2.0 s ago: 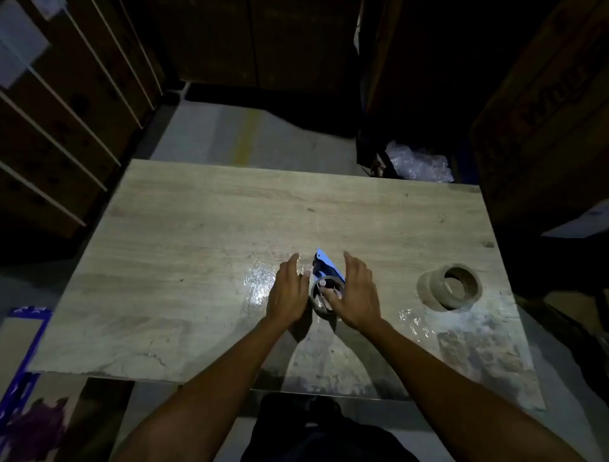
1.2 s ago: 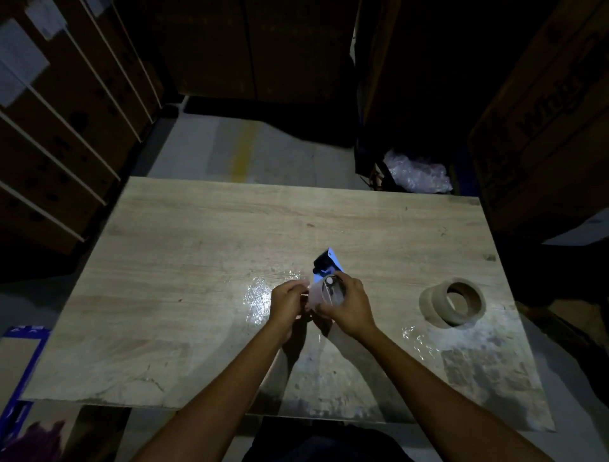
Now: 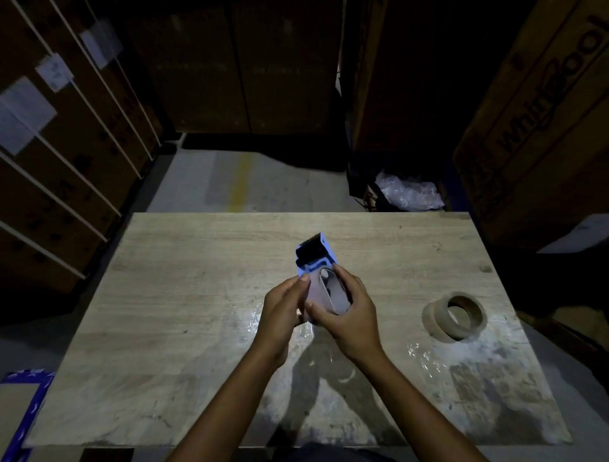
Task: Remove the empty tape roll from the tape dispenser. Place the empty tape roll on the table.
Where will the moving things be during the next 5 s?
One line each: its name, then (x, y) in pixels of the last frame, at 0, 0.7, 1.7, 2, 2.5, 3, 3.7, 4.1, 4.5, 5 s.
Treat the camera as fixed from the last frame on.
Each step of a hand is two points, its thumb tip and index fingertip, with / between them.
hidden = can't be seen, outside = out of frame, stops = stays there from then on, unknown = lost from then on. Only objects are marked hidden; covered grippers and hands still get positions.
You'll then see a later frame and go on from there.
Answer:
blue tape dispenser: (317, 263) (317, 274) (305, 271) (298, 275) (300, 298) (299, 308) stops
empty cardboard tape roll: (327, 293) (329, 303) (332, 284) (335, 276) (330, 296) (327, 307) (334, 282) (331, 272) (327, 265) (297, 263)
left hand: (307, 277)/(322, 280) (312, 263)/(324, 270) (301, 262)/(306, 265) (294, 266)/(296, 268) (292, 293)/(292, 300) (294, 311)/(292, 314) (321, 266)/(320, 252) (303, 263)/(311, 247) (306, 262)/(316, 256) (284, 247)/(290, 234)
right hand: (310, 302)/(329, 266) (318, 325)/(326, 272) (313, 288)/(340, 258) (319, 283)/(343, 251) (320, 295)/(335, 281) (315, 307)/(333, 292) (348, 274)/(326, 270) (319, 274)/(345, 242) (303, 286)/(351, 232) (279, 295)/(292, 251)

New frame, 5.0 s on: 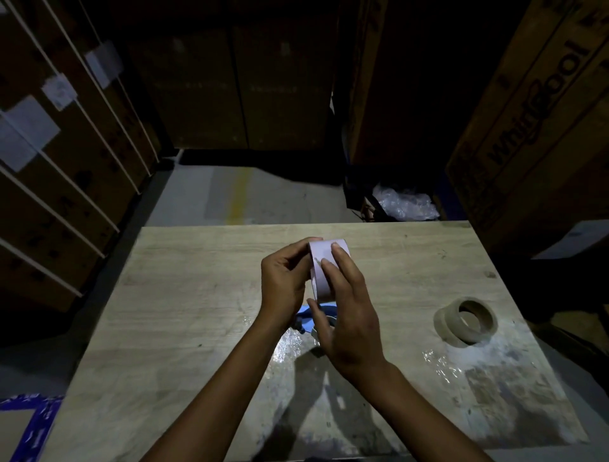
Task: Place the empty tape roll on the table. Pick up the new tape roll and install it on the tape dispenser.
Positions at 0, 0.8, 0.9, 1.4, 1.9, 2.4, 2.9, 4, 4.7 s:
empty cardboard tape roll: (328, 269) (308, 266) (306, 268) (310, 280) (362, 281) (428, 274) (446, 272) (440, 277) (440, 277)
full clear tape roll: (470, 320) (470, 320) (470, 320) (470, 320) (470, 320) (470, 320) (470, 320) (461, 315) (387, 319)
left hand: (312, 253)/(319, 241) (268, 256)/(281, 245) (269, 258)/(279, 247) (287, 262)/(298, 255) (336, 263)/(343, 253) (408, 266)/(413, 258) (428, 273)/(431, 266) (436, 323)/(438, 310) (363, 328)/(359, 313)
right hand: (311, 300)/(328, 255) (323, 268)/(310, 266) (322, 269)/(304, 267) (288, 303)/(330, 253) (345, 299)/(389, 255) (418, 289)/(446, 256) (437, 280)/(459, 259) (447, 317)/(472, 295) (370, 331)/(392, 290)

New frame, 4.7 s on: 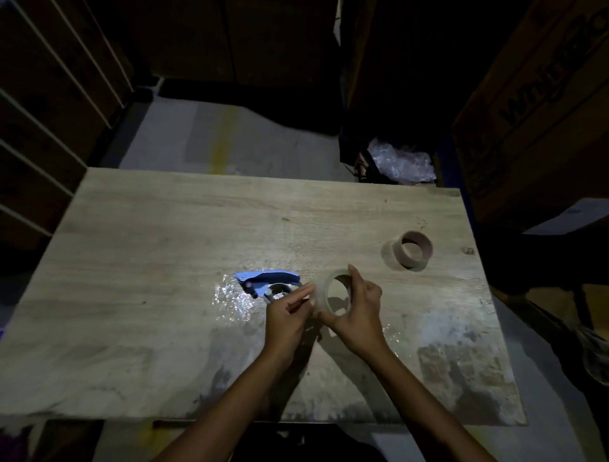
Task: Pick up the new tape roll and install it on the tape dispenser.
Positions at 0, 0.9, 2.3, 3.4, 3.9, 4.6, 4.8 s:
blue tape dispenser: (270, 285) (250, 284) (270, 260) (245, 249) (221, 226) (212, 210) (210, 206)
full clear tape roll: (337, 295) (267, 283) (306, 278) (272, 256) (230, 267) (216, 256) (202, 258)
left hand: (311, 302)/(310, 285) (253, 306)/(254, 302) (266, 287)/(252, 255) (234, 291)/(250, 271) (211, 262)/(220, 269) (196, 247)/(209, 230) (196, 249)/(205, 225)
right hand: (312, 309)/(348, 264) (256, 292)/(274, 272) (311, 284)/(294, 266) (267, 261)/(275, 238) (218, 291)/(245, 226) (205, 285)/(237, 218) (200, 293)/(216, 218)

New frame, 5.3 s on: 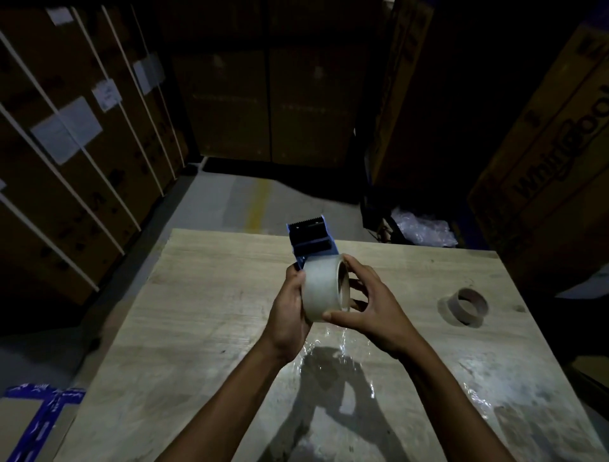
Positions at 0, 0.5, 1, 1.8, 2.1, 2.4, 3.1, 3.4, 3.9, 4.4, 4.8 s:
blue tape dispenser: (314, 249) (324, 251) (321, 252) (333, 260) (331, 261) (328, 266) (337, 276) (339, 278) (348, 295) (353, 298) (359, 299)
full clear tape roll: (325, 289) (324, 290) (318, 294) (336, 304) (336, 303) (333, 308) (338, 320) (339, 324) (357, 342) (371, 343) (372, 350)
left hand: (304, 271)/(324, 267) (315, 280)/(321, 252) (319, 292)/(325, 260) (331, 307)/(334, 277) (328, 304)/(333, 277) (327, 308)/(330, 281) (336, 298)/(330, 286) (341, 304)/(330, 294) (360, 335)/(343, 289) (370, 330)/(355, 288) (373, 333)/(365, 294)
right hand: (323, 318)/(341, 252) (314, 301)/(330, 252) (308, 309)/(324, 263) (340, 279)/(338, 273) (340, 283)/(335, 274) (337, 289)/(333, 285) (342, 292)/(343, 296) (347, 292)/(345, 294) (357, 291)/(358, 293) (364, 300)/(371, 298) (371, 288)/(371, 292)

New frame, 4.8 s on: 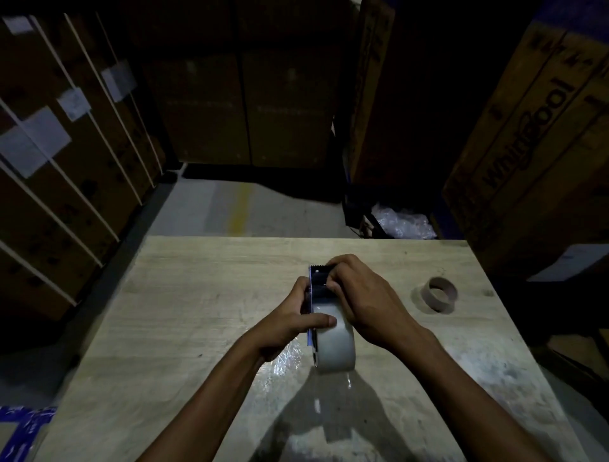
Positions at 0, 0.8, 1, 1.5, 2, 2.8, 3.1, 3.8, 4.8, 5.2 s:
blue tape dispenser: (321, 291) (337, 300) (338, 296) (340, 284) (345, 287) (346, 315) (335, 299) (319, 284) (317, 293) (333, 306)
full clear tape roll: (334, 339) (333, 359) (334, 351) (332, 339) (342, 338) (348, 368) (328, 346) (321, 331) (336, 331) (357, 333)
left hand: (332, 323)/(328, 286) (355, 318)/(344, 278) (358, 315)/(345, 276) (362, 305)/(345, 265) (350, 297)/(338, 239) (332, 322)/(343, 275) (326, 278)/(339, 269) (305, 266)/(316, 260) (299, 268)/(302, 275) (293, 292)/(302, 300)
right hand: (329, 279)/(330, 283) (342, 254)/(343, 255) (343, 249)/(344, 254) (345, 238)/(346, 251) (344, 247)/(346, 260) (344, 277)/(343, 287) (339, 268)/(340, 275) (339, 283)/(321, 289) (335, 290)/(323, 298) (341, 301)/(341, 301)

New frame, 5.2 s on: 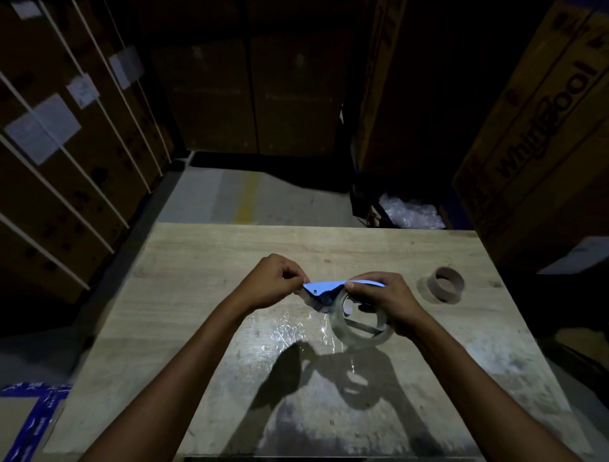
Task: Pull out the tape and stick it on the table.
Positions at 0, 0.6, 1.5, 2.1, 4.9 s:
blue tape dispenser: (338, 292) (333, 305) (320, 325) (322, 337) hidden
full clear tape roll: (362, 319) (353, 327) (341, 339) (333, 355) (304, 316)
left hand: (299, 278)/(308, 286) (307, 307)/(304, 307) (304, 331)/(306, 319) (301, 341)/(307, 341) unknown
right hand: (346, 287)/(346, 288) (329, 306)/(337, 295) (317, 330)/(324, 315) (328, 356)/(336, 339) (268, 341)/(274, 331)

